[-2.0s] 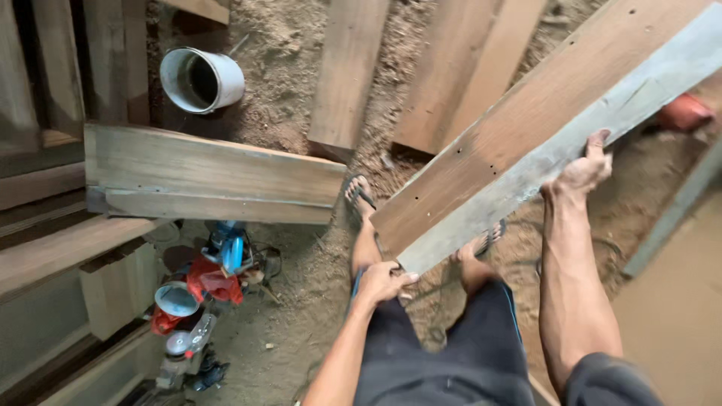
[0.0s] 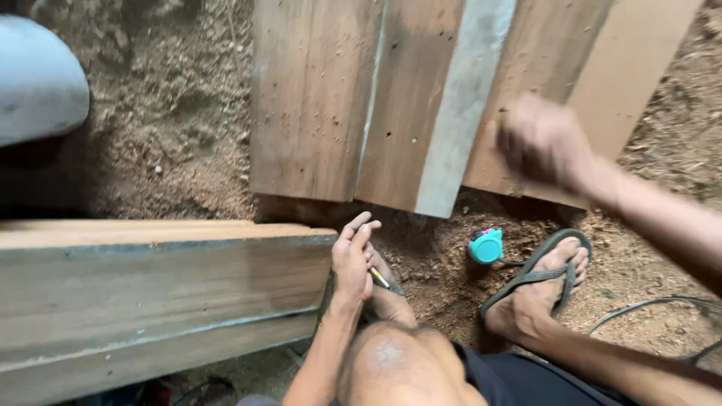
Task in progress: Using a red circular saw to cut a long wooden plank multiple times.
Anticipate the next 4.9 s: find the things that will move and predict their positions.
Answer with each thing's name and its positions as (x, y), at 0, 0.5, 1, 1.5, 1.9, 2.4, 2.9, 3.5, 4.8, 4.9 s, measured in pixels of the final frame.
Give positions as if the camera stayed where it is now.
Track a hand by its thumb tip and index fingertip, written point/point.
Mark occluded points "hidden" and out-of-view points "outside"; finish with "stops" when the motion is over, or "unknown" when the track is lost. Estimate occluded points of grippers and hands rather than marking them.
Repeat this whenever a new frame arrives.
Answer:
teal and pink tape measure: (486, 246) (490, 253) (441, 235) (505, 212) (503, 209) (503, 204) (502, 204) (501, 203) (478, 198) (472, 197)
left hand: (370, 232)/(370, 219) (430, 236)/(435, 228) (429, 244)/(427, 226) (248, 153)/(251, 149) (249, 156)/(249, 151) (248, 160)/(245, 156) stops
right hand: (509, 139)/(522, 120) (481, 279)/(486, 241) (425, 252)/(427, 218) (500, 217)/(495, 210) (494, 218)/(494, 215) (494, 210)/(494, 205) (493, 210)/(495, 204) (492, 211)/(494, 202) (468, 200)/(470, 203) (466, 198)/(466, 204)

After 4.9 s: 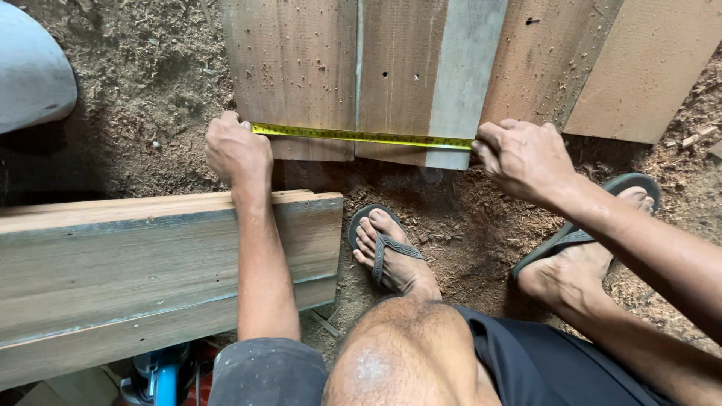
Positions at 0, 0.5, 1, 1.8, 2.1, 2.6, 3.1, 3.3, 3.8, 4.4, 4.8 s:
wooden plank with pale blue painted stripe: (424, 73) (424, 73) (424, 73) outside outside outside outside outside outside stops
plain grey-brown wooden plank: (293, 73) (293, 73) (293, 73) (293, 73) (293, 73) (293, 73) (293, 73) (293, 73) outside outside outside
teal and pink tape measure: (489, 147) (485, 146) (489, 132) (490, 131) (525, 118) (656, 128) outside outside (376, 133) (424, 125) (520, 121)
left hand: (244, 137)/(241, 134) (265, 131)/(240, 125) (353, 181)/(346, 173) (401, 89)/(370, 59) (393, 81)/(365, 62) (524, 70)/(512, 46) (659, 49)/(619, 12) (484, 54)/(522, 38) (220, 1)/(204, 17) outside/(290, 11) outside
right hand: (481, 149)/(484, 156) (470, 151)/(484, 154) (468, 132)/(476, 142) (471, 107)/(484, 95) (472, 103)/(489, 108) (625, 113)/(611, 115) outside/(698, 87) (716, 86)/(708, 90) (365, 151)/(371, 133) (402, 154)/(412, 125) (491, 142)/(511, 111)

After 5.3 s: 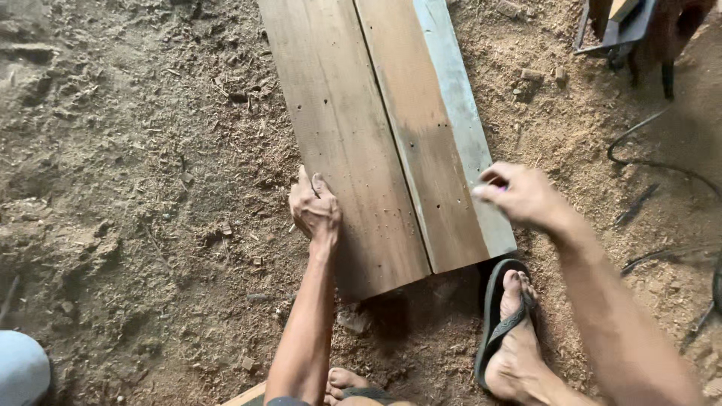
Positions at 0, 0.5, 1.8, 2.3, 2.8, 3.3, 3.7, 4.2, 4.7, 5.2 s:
plain grey-brown wooden plank: (342, 141) (352, 148) (391, 144) stops
teal and pink tape measure: (496, 186) (597, 200) (475, 277) (439, 301) (544, 233) (543, 240) (539, 243) (539, 246) (536, 247) (521, 248)
left hand: (313, 182)/(303, 174) (324, 191)/(302, 178) (428, 289)/(431, 278) (424, 314)/(420, 311) (344, 297)/(343, 297) (343, 295)/(343, 294) (337, 299)/(334, 297) (336, 302)/(332, 300) (331, 304)/(325, 299) (329, 304)/(325, 298)
right hand: (479, 204)/(482, 206) (574, 216)/(584, 207) (467, 271)/(449, 261) (435, 304)/(440, 296) (541, 246)/(534, 243) (539, 249)/(534, 252) (534, 261)/(529, 257) (530, 260)/(530, 257) (525, 254)/(526, 253) (509, 247)/(517, 243)

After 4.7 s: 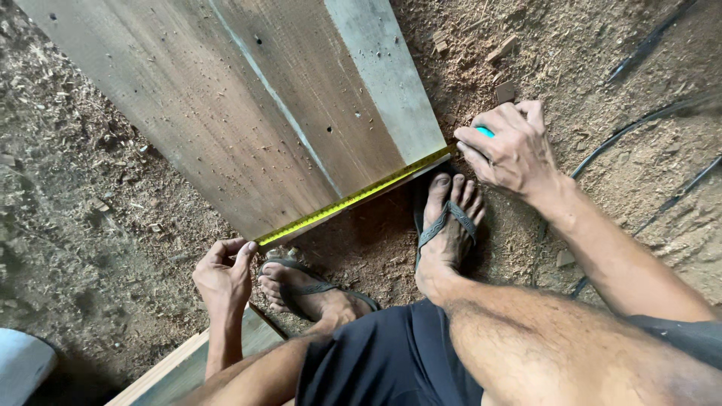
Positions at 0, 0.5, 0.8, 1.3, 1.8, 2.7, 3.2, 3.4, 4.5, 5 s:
teal and pink tape measure: (481, 136) (460, 143) (457, 147) (454, 150) (451, 146) (451, 146) (450, 146) (451, 147) (460, 175) (425, 200)
yellow and white striped pencil: hidden hidden hidden hidden (257, 158) (390, 131) (383, 136) (384, 136) (279, 99) (328, 165)
left hand: (253, 250)/(246, 247) (252, 251)/(246, 245) (250, 251)/(240, 243) (233, 254)/(228, 243) (241, 151)/(253, 128) (399, 134)/(408, 130) (406, 143)/(406, 150) (406, 142)/(407, 149) (299, 97)/(326, 101) (358, 186)/(351, 156)
right hand: (463, 152)/(467, 146) (440, 149)/(454, 138) (444, 158)/(452, 152) (443, 157)/(451, 156) (443, 155)/(448, 152) (442, 154)/(449, 150) (442, 155)/(451, 151) (443, 156)/(452, 152) (446, 183)/(448, 185) (418, 187)/(411, 188)

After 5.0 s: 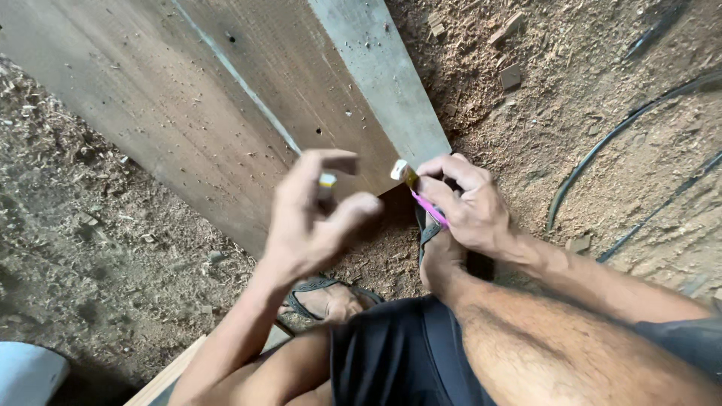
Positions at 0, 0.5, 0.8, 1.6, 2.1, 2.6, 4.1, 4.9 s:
teal and pink tape measure: (432, 205) (350, 221) (343, 218) (332, 215) (330, 211) (347, 209) outside outside
yellow and white striped pencil: (327, 182) hidden hidden hidden hidden hidden hidden outside
left hand: (361, 203)/(352, 169) (373, 241)/(356, 229) (360, 230)/(351, 240) (352, 235)/(343, 243) (347, 229)/(338, 227) (362, 237)/(354, 213) outside outside
right hand: (424, 192)/(417, 192) (439, 170)/(434, 180) (436, 164)/(432, 179) (434, 159)/(444, 142) (431, 158)/(440, 144) (436, 155)/(443, 138) outside outside

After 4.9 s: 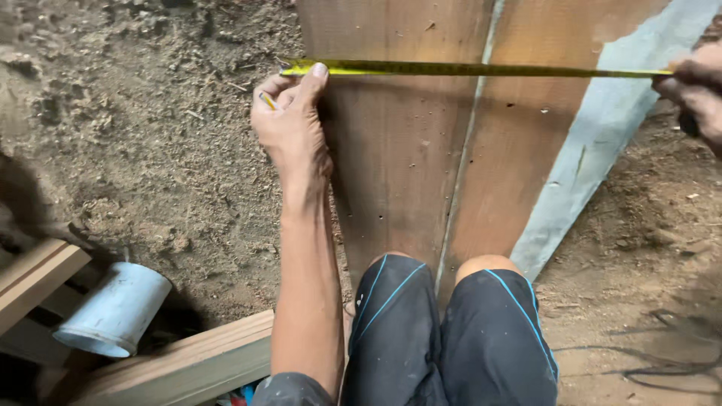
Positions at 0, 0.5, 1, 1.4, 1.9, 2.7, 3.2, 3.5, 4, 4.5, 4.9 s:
teal and pink tape measure: (690, 96) outside (699, 89) (700, 80) (694, 83) (689, 70) (689, 69) (684, 73) (539, 238) (401, 187) (329, 68)
yellow and white striped pencil: (269, 101) (283, 104) (493, 96) (685, 11) outside (648, 5) (645, 12) (649, 10) (485, 192) hidden hidden
left hand: (317, 75)/(291, 86) (309, 71)/(297, 64) (510, 98)/(494, 63) outside outside (674, 7)/outside (682, 8)/outside (681, 2)/outside (521, 221)/(488, 185) (399, 195)/(396, 200) (284, 101)/(280, 107)
right hand: (657, 85)/(665, 104) (683, 72)/(669, 69) (677, 74)/(670, 64) (672, 68)/(672, 70) (667, 85)/(648, 61) (657, 68)/(640, 50) (657, 68)/(643, 49) (665, 74)/(642, 60) (560, 197)/(524, 217) (568, 128)/(527, 132) (692, 55)/(703, 76)

